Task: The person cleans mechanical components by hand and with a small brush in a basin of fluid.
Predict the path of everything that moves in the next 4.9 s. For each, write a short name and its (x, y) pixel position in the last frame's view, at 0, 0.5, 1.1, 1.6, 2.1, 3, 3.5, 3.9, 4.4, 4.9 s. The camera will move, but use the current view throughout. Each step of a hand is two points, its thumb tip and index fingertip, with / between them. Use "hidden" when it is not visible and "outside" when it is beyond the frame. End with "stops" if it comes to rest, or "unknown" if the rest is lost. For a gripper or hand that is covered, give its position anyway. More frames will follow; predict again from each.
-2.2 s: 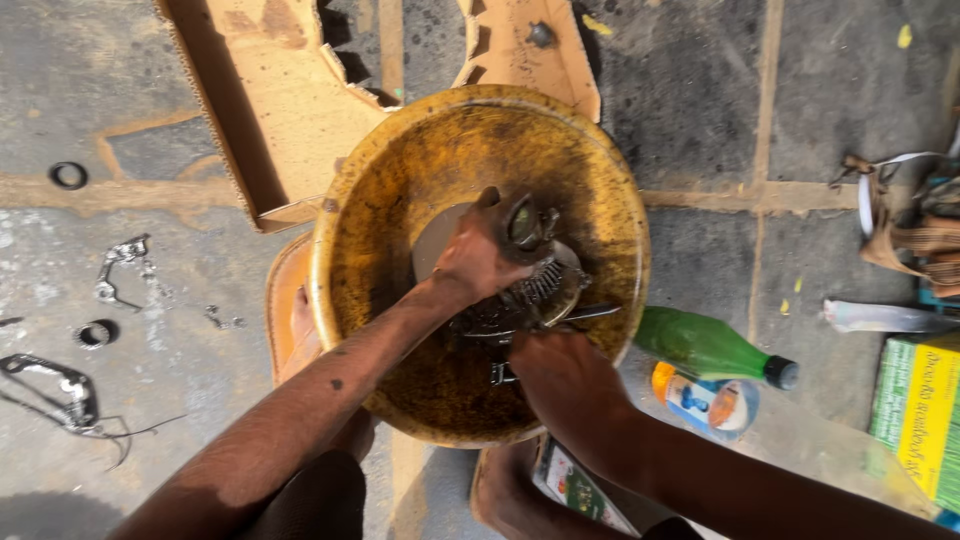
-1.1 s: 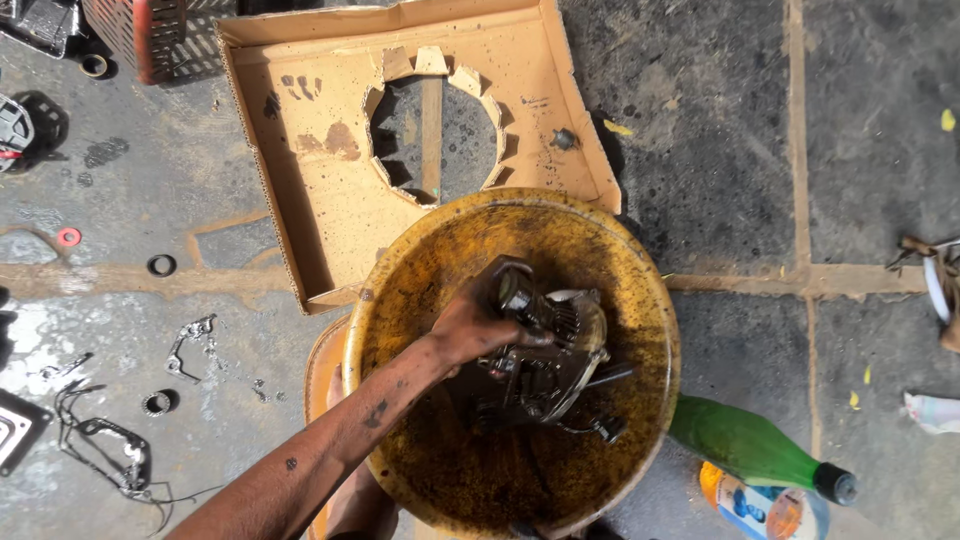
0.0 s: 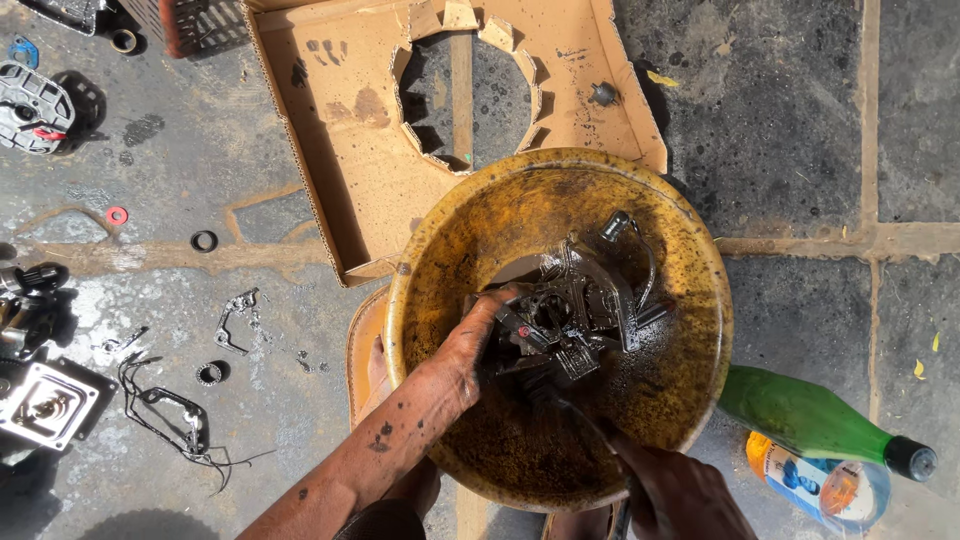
small metal engine block: (573, 312) (580, 314) (582, 322) (581, 313) (571, 319) (597, 301) (598, 305) (585, 305) (585, 311) (579, 283)
greasy toothbrush: (582, 418) (606, 362) (586, 309) (580, 334) (563, 366) (620, 365) (693, 344) (678, 347) (668, 310) (635, 400)
left hand: (513, 292)/(531, 306) (524, 294)/(504, 302) (528, 300)/(517, 306) (519, 296)/(490, 303) (506, 315)/(499, 293) (552, 377)/(543, 274) (557, 375)/(548, 280) (544, 376)/(531, 282) (544, 373)/(527, 284) (533, 288)/(507, 243)
right hand: (637, 487)/(605, 431) (615, 412)/(610, 363) (595, 397)/(601, 336) (596, 409)/(591, 331) (586, 414)/(598, 338) (647, 438)/(633, 368) (714, 394)/(717, 351) (707, 412)/(695, 362) (691, 381)/(679, 338) (666, 454)/(650, 400)

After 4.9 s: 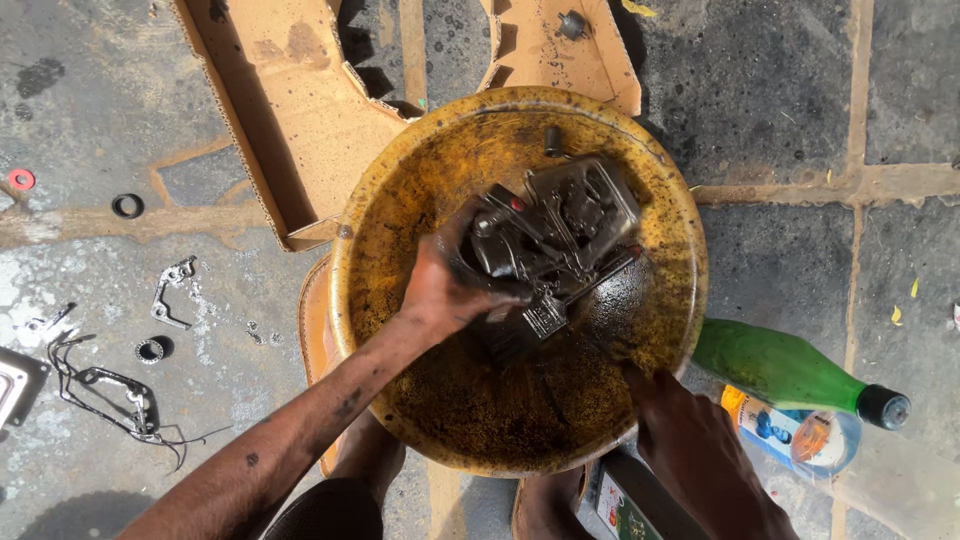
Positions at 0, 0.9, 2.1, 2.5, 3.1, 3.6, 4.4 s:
small metal engine block: (552, 240) (539, 262) (544, 255) (544, 251) (550, 256) (556, 260) (558, 254)
greasy toothbrush: (615, 360) (623, 253) (596, 322) (602, 316) (592, 327) (580, 351) (591, 340)
left hand: (499, 250)/(472, 197) (539, 298)/(500, 224) (542, 293)/(494, 203) (539, 289)/(495, 211) (542, 293)/(498, 201) (553, 295)/(520, 196) (562, 291)/(520, 186)
right hand: (646, 414)/(630, 359) (656, 317)/(644, 304) (633, 381)/(613, 339) (640, 393)/(621, 335) (631, 394)/(616, 335) (611, 397)/(601, 343) (631, 397)/(612, 358)

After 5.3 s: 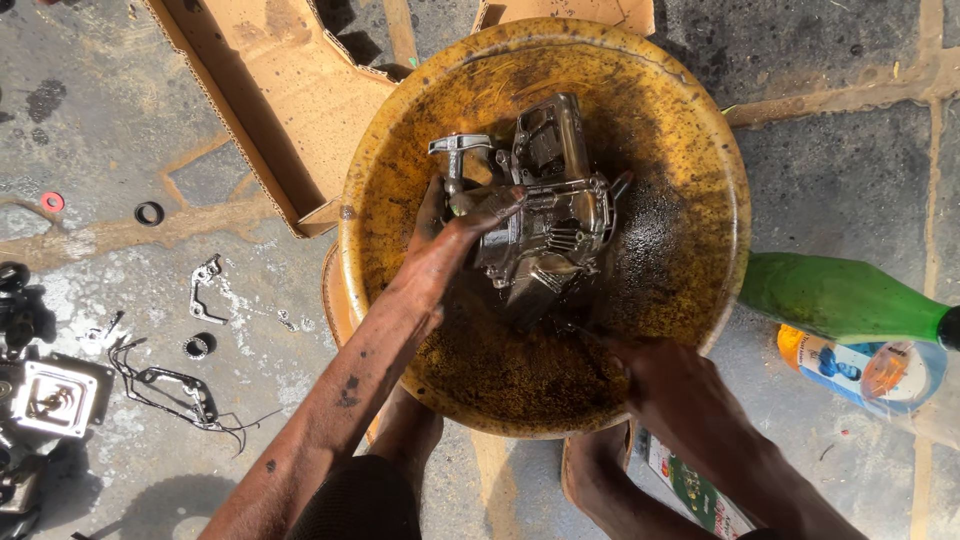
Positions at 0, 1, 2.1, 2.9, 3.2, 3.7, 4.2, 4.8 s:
small metal engine block: (540, 207) (550, 211) (550, 211) (521, 233) (509, 234) (515, 226) (519, 224) (523, 225)
greasy toothbrush: (593, 334) (576, 248) (593, 288) (613, 293) (609, 280) (611, 286) (618, 316) (610, 327)
left hand: (492, 227)/(444, 185) (505, 250)/(464, 235) (537, 267)/(495, 195) (471, 254)/(425, 229) (465, 254)/(419, 230) (463, 253)/(413, 236) (466, 256)/(413, 242) (484, 240)/(422, 230)
right hand: (643, 370)/(608, 337) (619, 322)/(589, 263) (619, 367)/(613, 319) (653, 333)/(633, 290) (635, 328)/(615, 279) (643, 335)/(622, 285) (658, 373)/(631, 335) (650, 389)/(630, 340)

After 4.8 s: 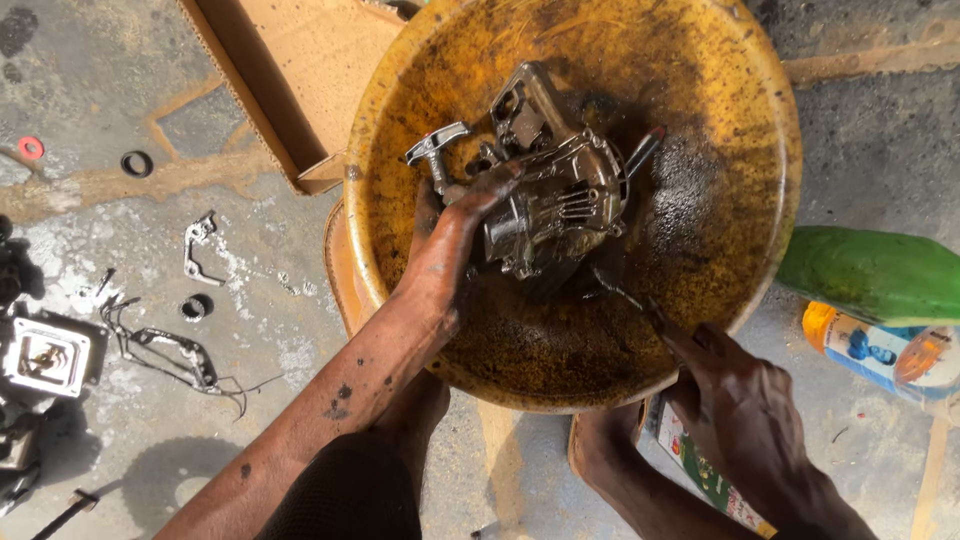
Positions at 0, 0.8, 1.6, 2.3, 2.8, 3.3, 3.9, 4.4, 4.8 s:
small metal engine block: (543, 183) (559, 172) (555, 187) (579, 165) (568, 168) (560, 177) (559, 166) (572, 168) (560, 183)
greasy toothbrush: (633, 301) (649, 247) (619, 262) (660, 240) (651, 255) (671, 272) (664, 259) (640, 255) (634, 268)
left hand: (498, 199)/(428, 184) (519, 194)/(455, 159) (533, 194)/(564, 155) (457, 169)/(580, 166) (541, 203)/(515, 147) (459, 177)/(557, 160) (454, 172)/(564, 172) (546, 198)/(532, 164) (534, 200)/(518, 154)
right hand: (672, 370)/(655, 317) (671, 267)/(674, 254) (666, 254)/(665, 260) (700, 248)/(705, 241) (700, 265)/(688, 256) (737, 306)/(724, 295) (721, 292)/(705, 284) (710, 303)/(690, 285) (689, 306)/(664, 270)

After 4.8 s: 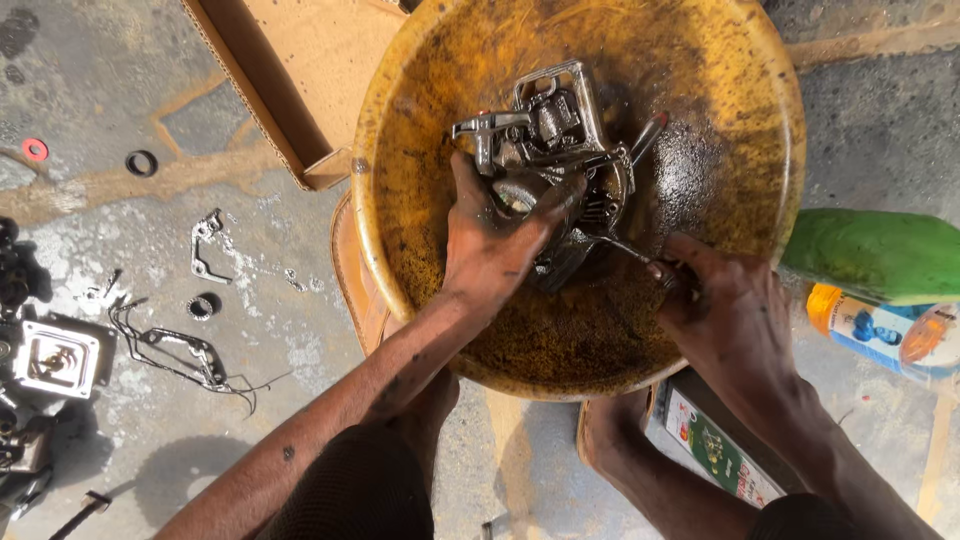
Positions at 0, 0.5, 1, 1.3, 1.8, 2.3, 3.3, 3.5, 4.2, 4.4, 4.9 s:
small metal engine block: (555, 168) (556, 154) (545, 168) (550, 159) (559, 150) (584, 149) (581, 184) (580, 186) (583, 186) (586, 179) (587, 161)
greasy toothbrush: (630, 252) (653, 252) (618, 257) (610, 252) (663, 263) (687, 253) (658, 253) (652, 221) (651, 235) (652, 228) (657, 189)
left hand: (529, 185)/(512, 141) (533, 184)/(493, 133) (547, 185)/(515, 142) (565, 189)/(505, 143) (586, 156)/(498, 78) (597, 242)/(650, 145) (579, 266)/(643, 132) (582, 256)/(649, 122) (577, 250)/(627, 101) (575, 247)/(628, 102) (591, 237)/(592, 93)
right hand: (685, 288)/(660, 253) (698, 287)/(677, 272) (663, 295)/(638, 279) (651, 295)/(631, 272) (689, 297)/(685, 306) (713, 282)/(690, 238) (643, 280)/(654, 226) (636, 268)/(652, 223) (641, 297)/(661, 220) (652, 295)/(668, 215) (638, 268)/(658, 189)

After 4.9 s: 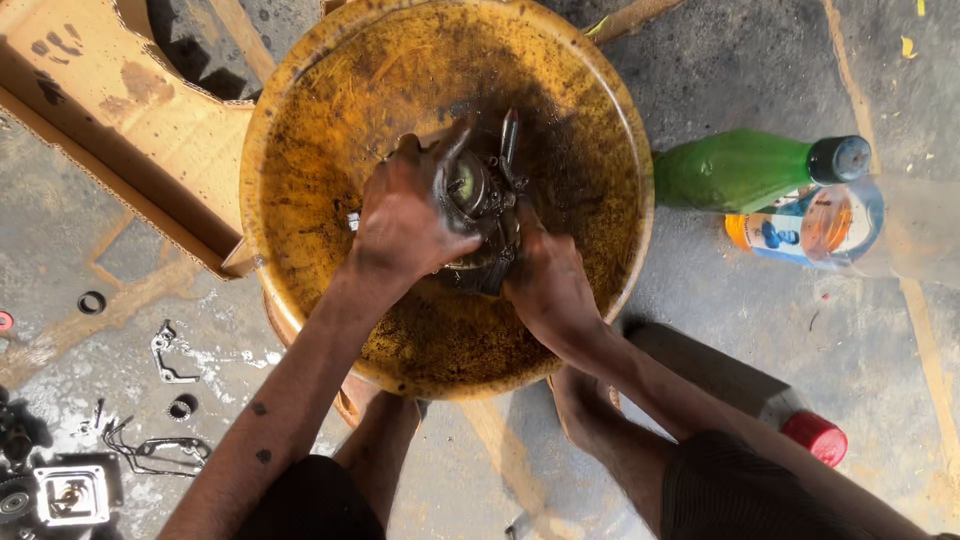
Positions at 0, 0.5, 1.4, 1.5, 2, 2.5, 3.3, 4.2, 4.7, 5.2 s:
greasy toothbrush: (519, 202) (547, 245) (531, 262) (532, 259) (488, 260) (502, 247) (523, 251) (510, 229) (487, 220) (499, 192)
left hand: (483, 258)/(443, 143) (485, 231)/(465, 115) (497, 206)/(472, 109) (499, 209)/(478, 104) (494, 206)/(480, 98) (493, 197)/(474, 91) (489, 197)/(470, 92) (512, 144)/(498, 114) (500, 105)/(497, 103) (488, 111)/(485, 114)
right hand: (529, 272)/(521, 203) (573, 294)/(545, 257) (591, 307)/(562, 267) (574, 312)/(536, 270) (554, 315)/(506, 257) (574, 312)/(535, 260) (592, 295)/(551, 256) (576, 259)/(512, 222) (535, 254)/(484, 219) (560, 238)/(529, 198)

